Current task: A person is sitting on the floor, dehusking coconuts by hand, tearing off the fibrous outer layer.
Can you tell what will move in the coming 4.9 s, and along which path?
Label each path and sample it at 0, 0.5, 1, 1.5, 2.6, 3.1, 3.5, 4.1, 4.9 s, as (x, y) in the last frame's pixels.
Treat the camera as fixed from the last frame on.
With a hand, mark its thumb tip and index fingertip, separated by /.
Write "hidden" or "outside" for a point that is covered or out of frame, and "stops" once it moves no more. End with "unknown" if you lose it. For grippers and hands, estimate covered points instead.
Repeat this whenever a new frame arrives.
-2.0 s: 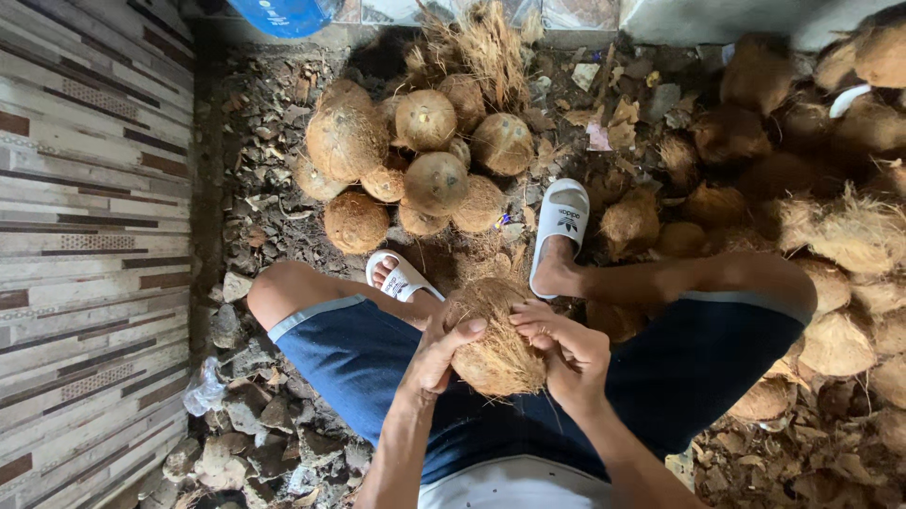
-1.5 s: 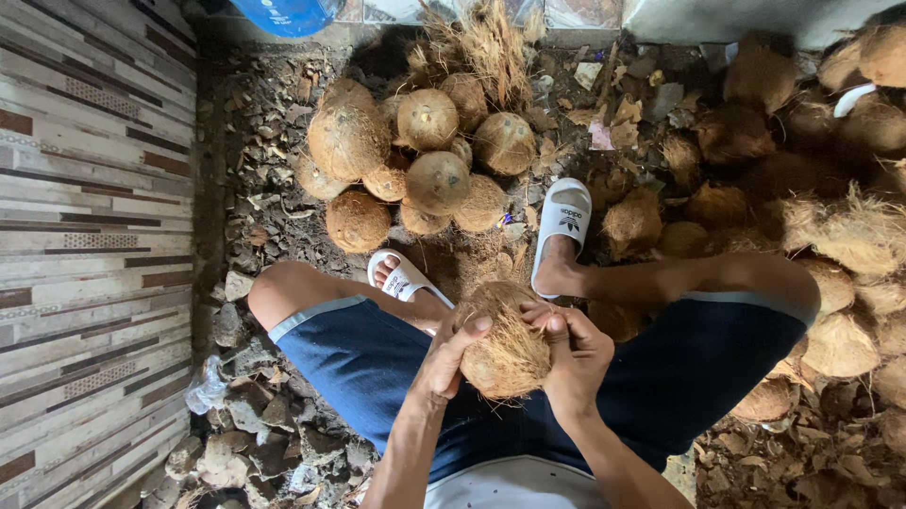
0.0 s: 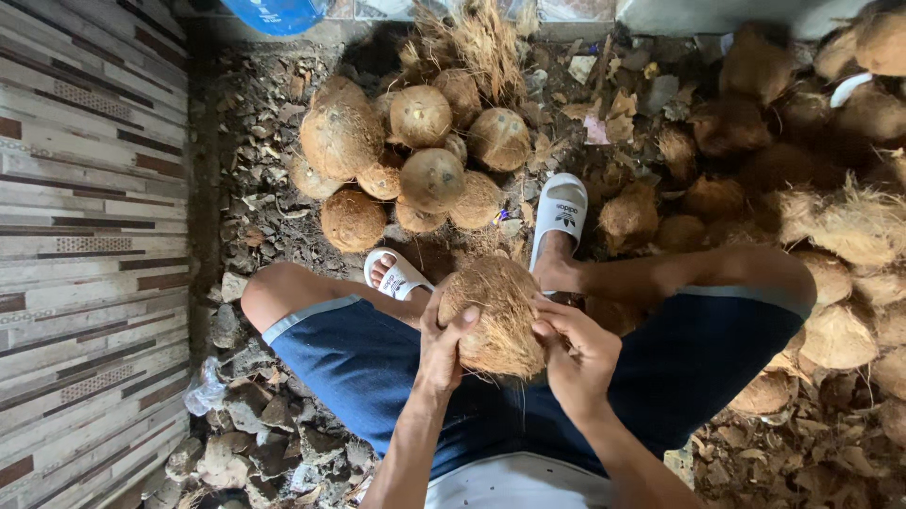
brown fibrous coconut: (493, 317) (490, 325) (498, 346) (493, 348) (502, 336) (499, 323) (496, 320) (488, 306) (486, 319)
left hand: (476, 321)/(460, 282) (475, 298)/(467, 277) (492, 325)/(485, 292) (487, 325)/(489, 298) (491, 302)/(488, 294) (482, 288)/(476, 277) (482, 292)/(461, 277) (458, 318)/(445, 268) (474, 340)/(444, 273)
right hand: (538, 328)/(536, 322) (528, 337)/(520, 314) (528, 395)/(518, 358) (525, 398)/(519, 358) (524, 337)/(521, 342) (538, 326)/(520, 294) (542, 308)/(521, 311) (536, 321)/(515, 282) (524, 325)/(519, 307)

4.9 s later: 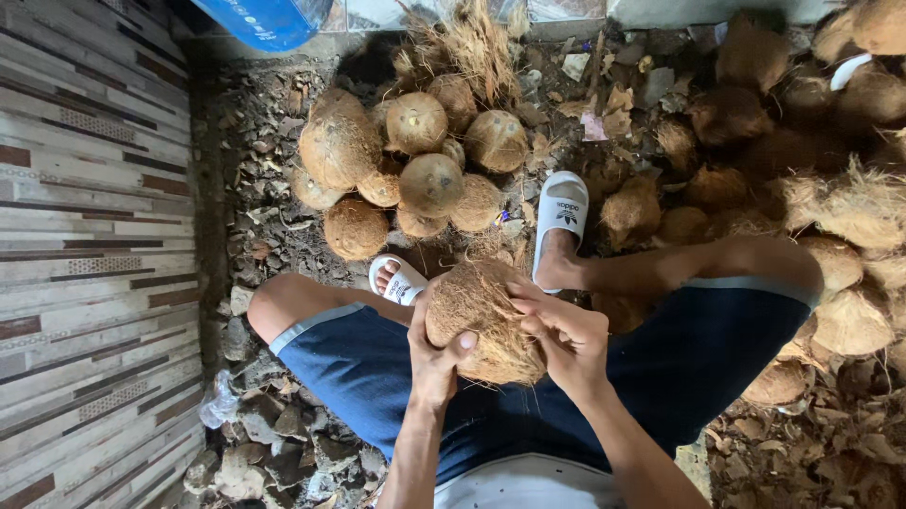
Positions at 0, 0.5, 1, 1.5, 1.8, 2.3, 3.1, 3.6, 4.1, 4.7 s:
brown fibrous coconut: (484, 321) (489, 318) (482, 307) (494, 316) (484, 319) (488, 318) (492, 317) (491, 318) (488, 326) (454, 274)
tuft of coconut husk fiber: hidden hidden hidden (531, 304) (542, 289) (559, 281) (559, 269) (573, 236) (566, 224) (527, 225)
left hand: (473, 342)/(442, 277) (479, 336)/(448, 279) (460, 321)/(436, 281) (468, 328)/(451, 282) (452, 320)/(457, 290) (457, 319)/(457, 293) (452, 316)/(477, 299) (437, 316)/(473, 300) (435, 333)/(469, 313) (402, 267)/(426, 248)
right hand: (522, 325)/(516, 307) (534, 298)/(524, 310) (527, 337)/(521, 295) (569, 295)/(554, 318) (533, 304)/(522, 294) (533, 297)/(518, 304) (541, 286)/(530, 292) (570, 250)/(564, 269) (571, 239)/(559, 240) (524, 233)/(515, 230)

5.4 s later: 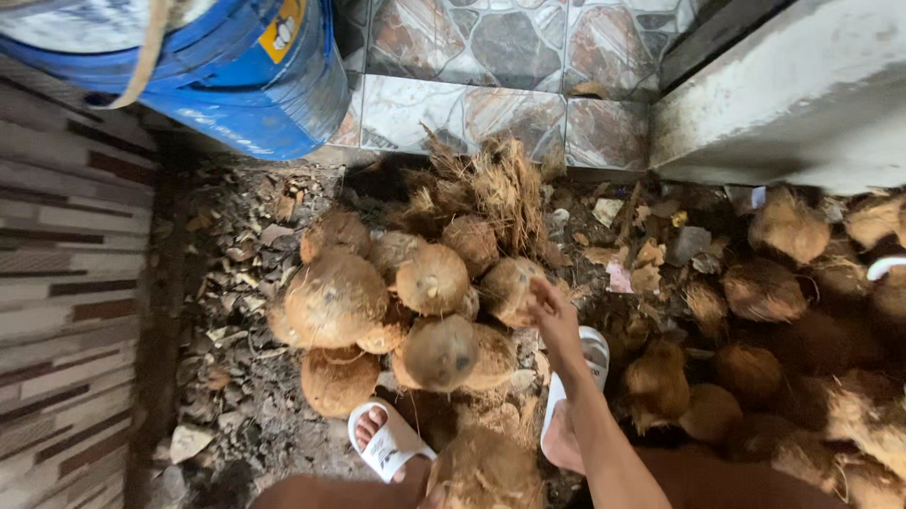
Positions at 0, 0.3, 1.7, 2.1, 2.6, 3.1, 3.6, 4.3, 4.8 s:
brown fibrous coconut: (484, 475) (477, 461) hidden outside outside outside outside outside outside
tuft of coconut husk fiber: (529, 287) (542, 226) hidden hidden hidden hidden hidden hidden hidden
right hand: (531, 309)/(533, 286) (535, 245)/(557, 213) (531, 330)/(541, 301) outside/(539, 494) outside outside outside outside outside

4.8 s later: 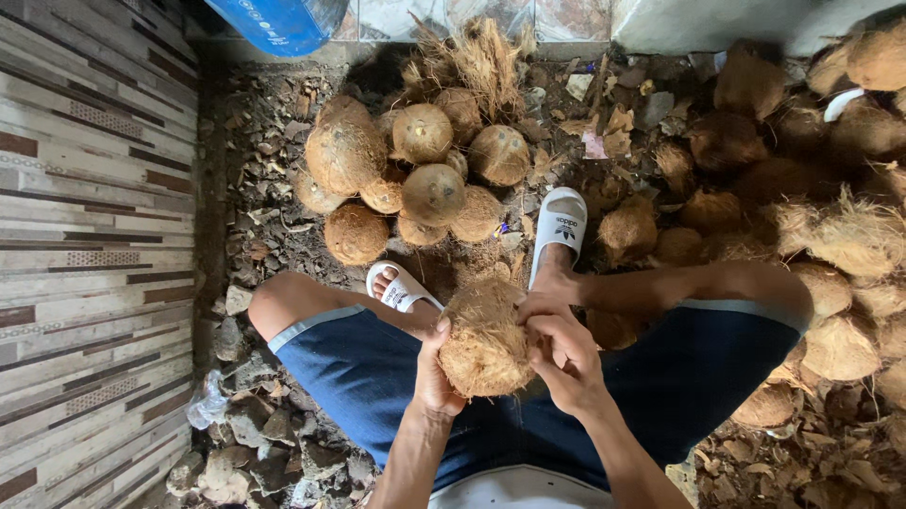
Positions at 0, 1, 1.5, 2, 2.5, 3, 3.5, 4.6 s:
left hand: (447, 332)/(472, 312) (436, 329)/(459, 304) (443, 331)/(463, 307) (438, 329)/(454, 305) (448, 331)/(469, 306) (447, 333)/(470, 305) (469, 315)/(446, 292) (471, 325)/(452, 288)
right hand: (530, 353)/(525, 347) (527, 339)/(520, 316) (540, 324)/(529, 321) (518, 341)/(518, 328) (542, 321)/(533, 320) (549, 330)/(531, 324) (521, 351)/(508, 342) (531, 344)/(518, 341)

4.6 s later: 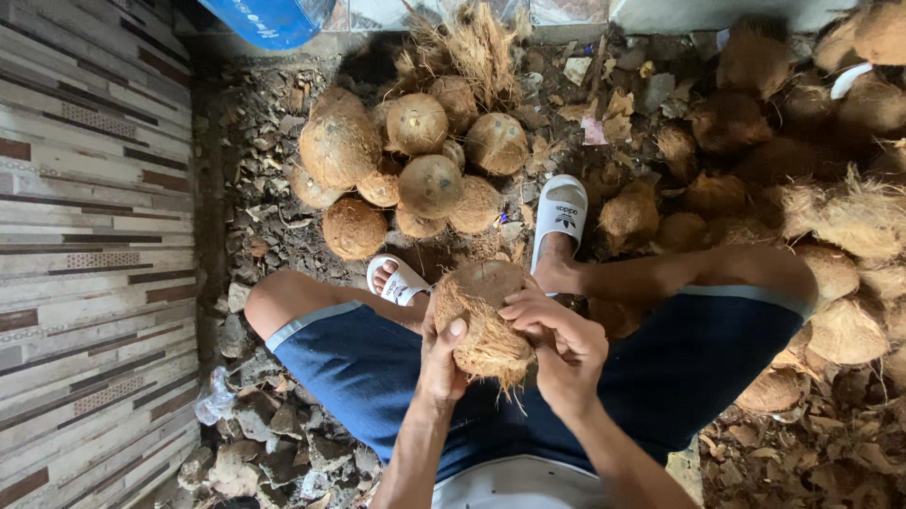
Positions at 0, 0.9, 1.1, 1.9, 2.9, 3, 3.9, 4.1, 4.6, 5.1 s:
brown fibrous coconut: (486, 321) (489, 326) (493, 324) (483, 326) (484, 331) (482, 330) (485, 334) (490, 335) (496, 339) (497, 342)
tuft of coconut husk fiber: hidden hidden hidden hidden (527, 329) (524, 330) (517, 326) (535, 298) (574, 246) (580, 244)
left hand: (466, 319)/(447, 282) (468, 341)/(461, 282) (471, 345)/(462, 286) (462, 329)/(444, 279) (453, 319)/(454, 287) (452, 322)/(454, 289) (445, 317)/(480, 301) (443, 321)/(475, 307) (448, 329)/(477, 313) (440, 328)/(475, 317)
right hand: (525, 337)/(512, 334) (533, 331)/(513, 337) (550, 321)/(524, 335) (512, 344)/(508, 327) (530, 364)/(522, 306) (517, 359)/(508, 305) (514, 358)/(505, 298) (517, 323)/(512, 325) (585, 278)/(554, 299) (556, 283)/(540, 293)

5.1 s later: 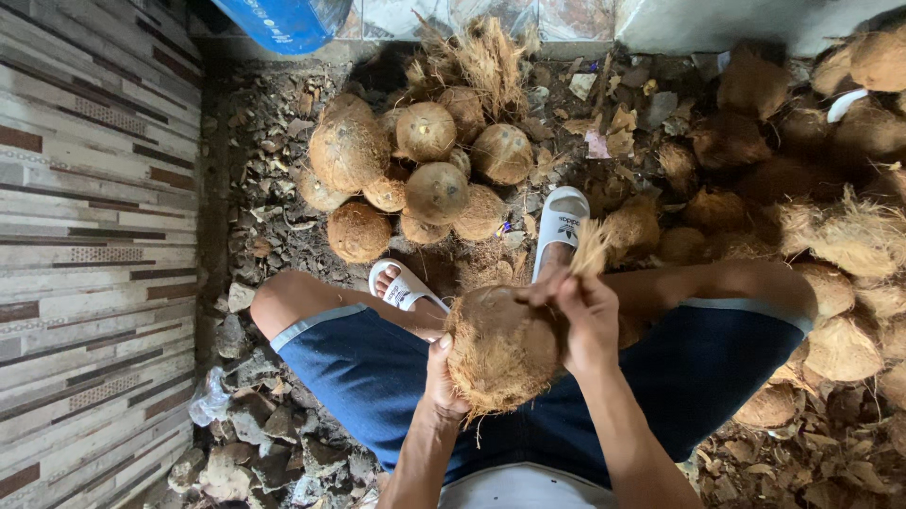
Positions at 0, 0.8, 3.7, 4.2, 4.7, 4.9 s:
brown fibrous coconut: (501, 348) (495, 364) hidden hidden (456, 277) (462, 292)
tuft of coconut husk fiber: (589, 252) (612, 228) hidden hidden hidden hidden
left hand: (445, 332)/(479, 322) (442, 352)/(482, 335) unknown
right hand: (565, 288)/(548, 299) (594, 256)/(577, 270) (473, 100)/(513, 80) (490, 98)/(531, 84) (513, 217)/(506, 200) (522, 268)/(501, 247)

